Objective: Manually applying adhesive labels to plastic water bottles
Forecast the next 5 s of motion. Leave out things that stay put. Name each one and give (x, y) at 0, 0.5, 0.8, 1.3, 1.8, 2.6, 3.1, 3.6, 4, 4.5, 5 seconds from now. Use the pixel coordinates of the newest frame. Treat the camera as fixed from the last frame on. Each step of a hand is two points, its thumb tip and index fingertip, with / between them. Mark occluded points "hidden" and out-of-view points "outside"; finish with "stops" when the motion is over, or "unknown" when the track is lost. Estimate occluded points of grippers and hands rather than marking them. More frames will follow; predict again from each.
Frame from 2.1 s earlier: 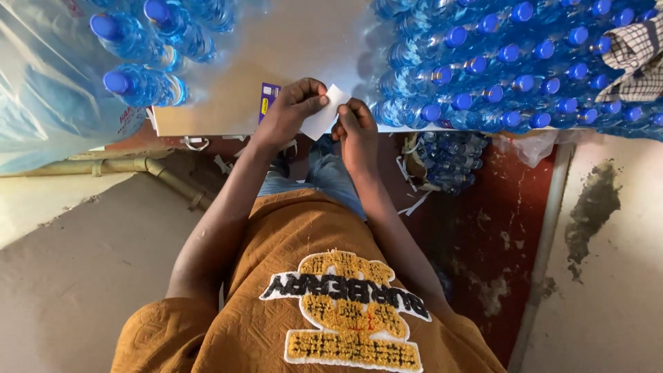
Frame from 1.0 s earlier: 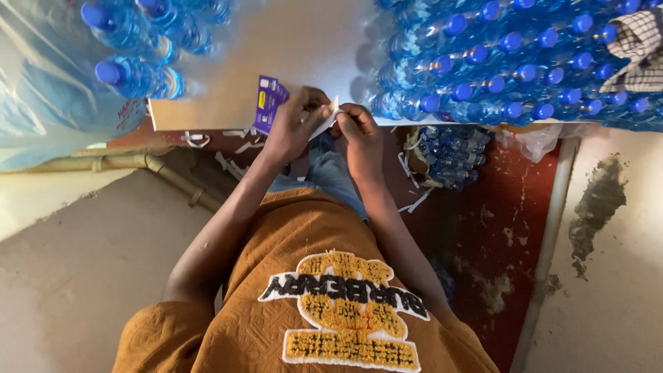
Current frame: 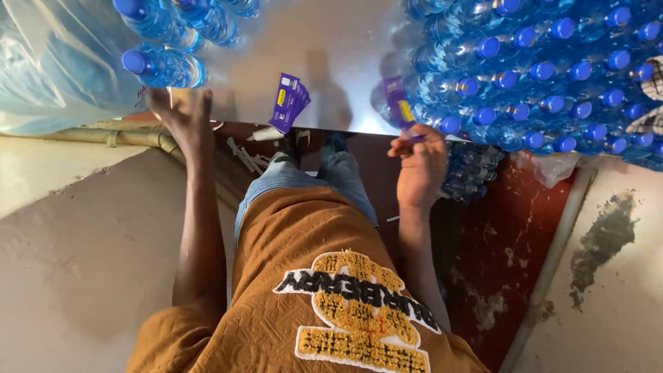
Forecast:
blue-capped water bottle: (164, 67) (315, 95) (343, 90) (354, 87) (351, 89) (340, 93) (375, 49) (422, 34) hidden hidden hidden
purple adhesive label: (400, 107) (353, 130) (343, 127) (342, 126) (340, 123) (339, 121) (374, 68) hidden hidden hidden hidden
purple adhesive label: hidden hidden hidden hidden hidden hidden hidden hidden (282, 106) (315, 111) (335, 101)
left hand: (214, 88)/(156, 80) (338, 105)/(325, 99) (341, 94)/(325, 99) (345, 116)/(334, 122) (342, 110)/(334, 116) (336, 101)/(335, 105) (389, 85)/(373, 50) (404, 63)/(398, 12) (266, 83)/(253, 69) (332, 97)/(339, 86) (338, 99)/(335, 97)
right hand: (418, 140)/(418, 131) (365, 140)/(378, 126) (357, 133)/(366, 118) (357, 127)/(364, 120) (354, 121)/(362, 116) (348, 115)/(339, 117) (351, 133)/(341, 132) (314, 115)/(317, 114) (287, 84)/(288, 83) (337, 98)/(326, 91) (349, 103)/(339, 92)

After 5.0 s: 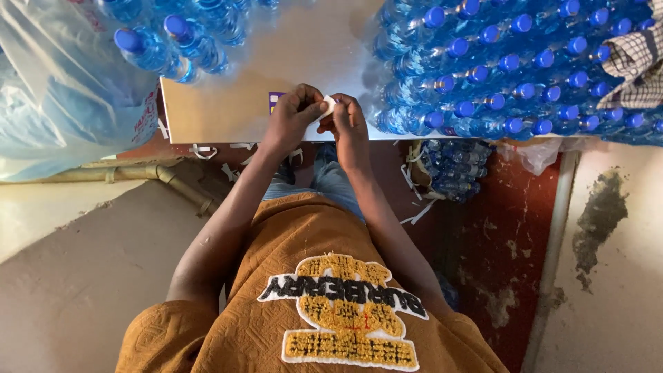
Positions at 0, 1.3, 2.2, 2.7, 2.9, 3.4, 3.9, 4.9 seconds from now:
blue-capped water bottle: (156, 56) (156, 56) (156, 56) (241, 76) (320, 83) (337, 82) (335, 80) (327, 87)
purple adhesive label: (326, 107) (330, 134) (418, 96) (368, 125) (360, 138) (332, 129) (322, 123) (324, 120)
left hand: (329, 105)/(326, 103) (335, 115)/(334, 111) (254, 85)/(222, 74) (255, 81)/(215, 68) (331, 89)/(310, 73) (322, 103)/(315, 117) (319, 110)/(313, 118) (315, 106)/(316, 106)
right hand: (340, 107)/(329, 99) (343, 119)/(339, 117) (434, 120)/(435, 115) (384, 141)/(398, 129) (374, 145)/(386, 130) (345, 129)/(351, 119) (334, 122)/(340, 118) (329, 119)/(323, 121)

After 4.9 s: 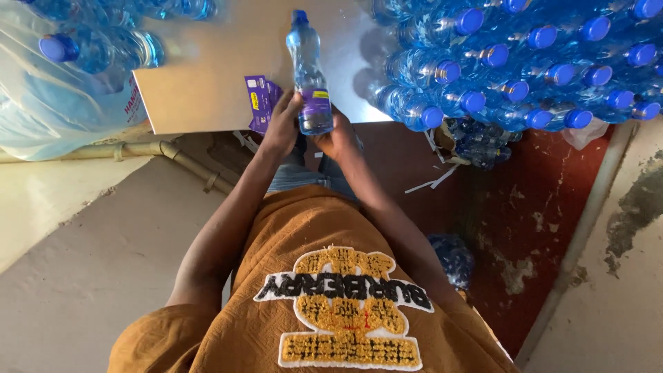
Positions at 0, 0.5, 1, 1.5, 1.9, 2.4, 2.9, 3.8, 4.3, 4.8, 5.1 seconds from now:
blue-capped water bottle: (309, 73) (371, 53) hidden hidden hidden hidden hidden hidden hidden hidden hidden
blue-capped water bottle: hidden hidden hidden hidden hidden hidden hidden hidden outside (323, 61) (326, 61)
purple adhesive label: hidden hidden (257, 95) (263, 104) (305, 90) (319, 93) (325, 142) (285, 82) (307, 96) (324, 107) (327, 103)
left hand: (299, 92)/(306, 85) (376, 78)/(365, 29) (326, 75)/(307, 41) (260, 84)/(271, 81) (301, 80)/(297, 70) (277, 87)/(282, 89) (330, 134)/(331, 126) (291, 130)/(285, 117) outside (328, 70)/(306, 64) (327, 100)/(312, 101)
right hand: (323, 98)/(316, 101) (328, 126)/(324, 132) (262, 79)/(269, 61) (278, 93)/(268, 91) (326, 90)/(322, 83) (332, 107)/(336, 105) (348, 131)/(337, 126) (324, 117)/(322, 110) (347, 137)/(349, 137) (347, 101)/(352, 96) (347, 97)/(350, 93)

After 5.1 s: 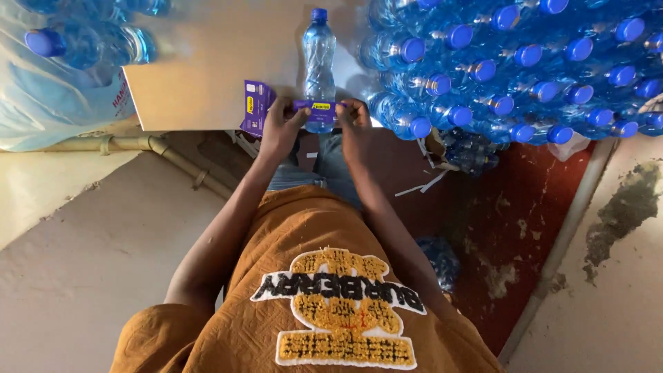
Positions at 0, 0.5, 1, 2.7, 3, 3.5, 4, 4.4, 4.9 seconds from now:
purple adhesive label: hidden hidden hidden (262, 104) (262, 112) (292, 123) (270, 103) (290, 133) (301, 135)
left hand: (319, 109)/(304, 109) (308, 103)/(305, 105) (301, 102)/(302, 107) (250, 81)/(229, 53) (258, 87)/(272, 86) (296, 109)/(295, 101) (250, 96)/(250, 95) (290, 117)/(284, 110) (296, 125)/(289, 122)
right hand: (338, 105)/(342, 101) (332, 102)/(337, 101) (332, 86)/(331, 94) (270, 84)/(266, 84) (282, 101)/(281, 103) (309, 108)/(303, 101) (307, 124)/(303, 122) (305, 139)/(310, 121) (322, 137)/(322, 129)

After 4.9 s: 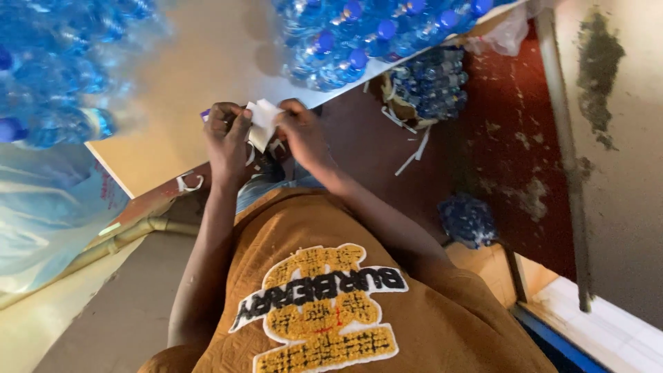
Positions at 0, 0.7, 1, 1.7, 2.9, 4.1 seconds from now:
blue-capped water bottle: (54, 126) (47, 125) (137, 107) (245, 64) (230, 65) (267, 33)
purple adhesive label: (261, 122) (270, 107) (287, 102) (261, 106) (250, 105) hidden
left hand: (251, 113)/(245, 115) (78, 111)/(46, 113) (170, 103)/(157, 110) (254, 103)/(247, 106) (238, 100)/(241, 104) (283, 62)/(248, 26)
right hand: (280, 115)/(276, 110) (295, 105)/(289, 102) (303, 114)/(309, 107) (274, 95)/(274, 96) (265, 83)/(264, 91) (269, 123)/(271, 126)

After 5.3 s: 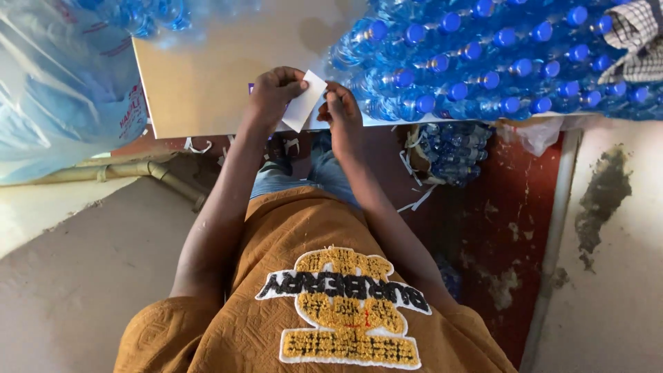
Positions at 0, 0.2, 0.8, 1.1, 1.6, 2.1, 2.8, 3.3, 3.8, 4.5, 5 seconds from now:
blue-capped water bottle: hidden hidden hidden hidden hidden outside (282, 30) (286, 23) (285, 21) (281, 17) (287, 24)
purple adhesive label: (304, 100) (315, 114) (276, 90) (322, 120) (389, 82) (351, 134) (283, 70) (280, 62) (279, 58) (275, 50) (283, 54)
left hand: (310, 86)/(309, 81) (325, 101)/(324, 97) (273, 77)/(269, 72) (326, 114)/(318, 104) (320, 137)/(311, 124) (184, 1)/(123, 9) (278, 30)/(266, 35) (270, 55)/(266, 59) (270, 41)/(264, 45) (267, 35)/(265, 41) (271, 27)/(277, 35)
right hand: (329, 97)/(325, 85) (334, 101)/(328, 95) (325, 137)/(323, 135) (330, 114)/(329, 108) (406, 105)/(399, 102) (371, 141)/(376, 137) (298, 80)/(305, 74) (291, 59)/(303, 56) (288, 61)/(301, 61) (295, 45)/(292, 50) (306, 55)/(291, 59)

